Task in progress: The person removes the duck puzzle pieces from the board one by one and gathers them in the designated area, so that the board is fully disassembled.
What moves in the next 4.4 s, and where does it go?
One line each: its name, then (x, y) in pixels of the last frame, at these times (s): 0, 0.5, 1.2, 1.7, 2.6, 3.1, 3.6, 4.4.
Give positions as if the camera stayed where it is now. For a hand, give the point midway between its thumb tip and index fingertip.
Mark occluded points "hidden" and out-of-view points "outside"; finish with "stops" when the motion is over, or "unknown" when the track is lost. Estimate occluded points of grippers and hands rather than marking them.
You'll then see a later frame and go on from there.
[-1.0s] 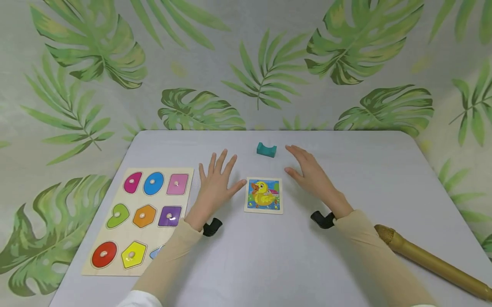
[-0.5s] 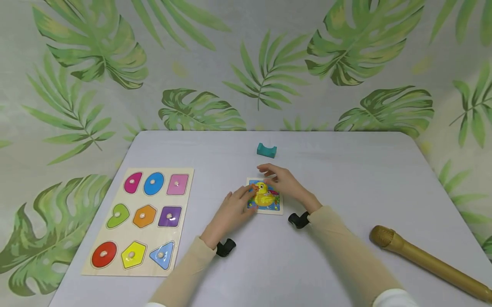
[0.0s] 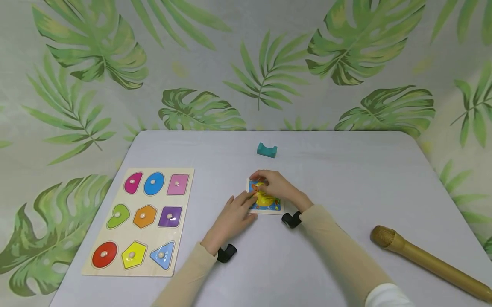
blue puzzle piece with orange beak: (254, 185) (254, 186) (254, 184) (253, 183) (301, 177) (295, 180) stops
right hand: (257, 183) (257, 186) (257, 184) (254, 182) (303, 172) (299, 176) (287, 177) (267, 187)

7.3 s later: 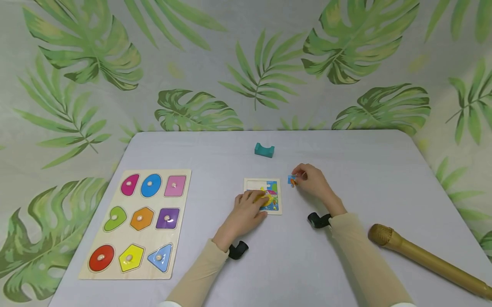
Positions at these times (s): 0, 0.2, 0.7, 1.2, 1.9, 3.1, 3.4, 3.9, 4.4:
blue puzzle corner with green tree: (272, 186) (272, 186) (272, 186) (271, 184) (294, 177) (319, 180) stops
right hand: (298, 177) (284, 183) (275, 189) (273, 183) (299, 175) (322, 179) (323, 179) (287, 187) (277, 193)

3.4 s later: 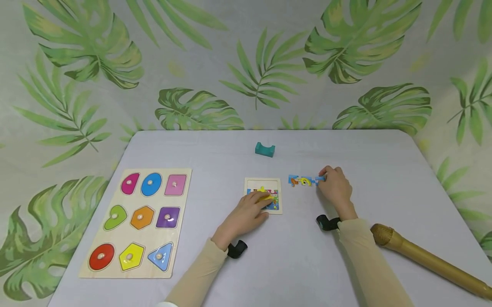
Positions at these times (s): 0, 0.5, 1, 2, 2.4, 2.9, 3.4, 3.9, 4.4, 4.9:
puzzle piece with pink patch and duck tail: (274, 194) (274, 194) (273, 193) (284, 192) (312, 192) (321, 194) stops
left hand: (273, 206) (271, 210) (272, 210) (272, 210) (272, 210) (272, 210) (268, 211) stops
right hand: (323, 179) (288, 186) (277, 193) (289, 187) (318, 188) (325, 191) (322, 189) (282, 192) (269, 192) (267, 189)

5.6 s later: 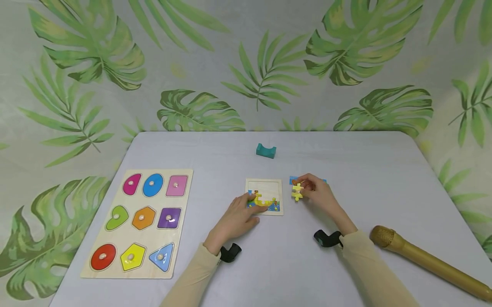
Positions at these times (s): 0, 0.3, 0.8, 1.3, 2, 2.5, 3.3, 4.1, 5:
yellow duck body puzzle piece: (298, 192) (309, 194) stops
blue puzzle piece with yellow duck chest: (253, 194) (253, 194) (253, 194) (253, 194) (253, 194) (253, 194) (271, 191) (294, 194) hidden
right hand: (302, 186) (313, 188) (313, 189) (302, 187) (263, 192) (259, 191) (276, 186) (298, 188) (281, 197)

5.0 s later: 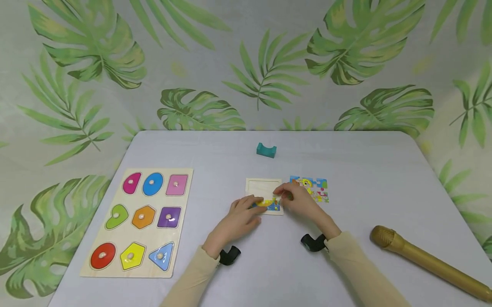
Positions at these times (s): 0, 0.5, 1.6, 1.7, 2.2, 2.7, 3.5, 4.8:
blue puzzle corner with reeds: (274, 205) (275, 205) (284, 204) (290, 204) (322, 209) (324, 211) stops
right hand: (281, 196) (277, 201) (288, 197) (294, 198) (325, 201) (328, 204) (285, 198) (269, 201)

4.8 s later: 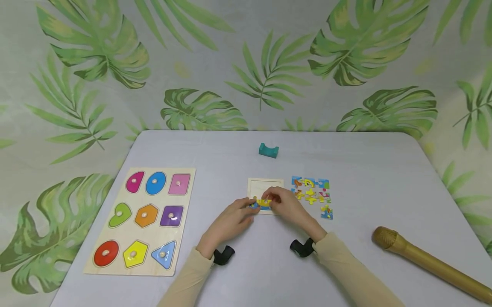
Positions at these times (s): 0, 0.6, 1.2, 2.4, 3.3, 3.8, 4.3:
puzzle piece with duck belly and water: (264, 205) (297, 205) (311, 208) (311, 209) (311, 209) (311, 209) hidden
blue puzzle corner with green leaves: (254, 204) (254, 204) (254, 204) (254, 204) (254, 204) (254, 203) (278, 199)
right hand: (271, 201) (302, 200) (315, 203) (268, 199) (262, 199) (260, 198) (282, 192)

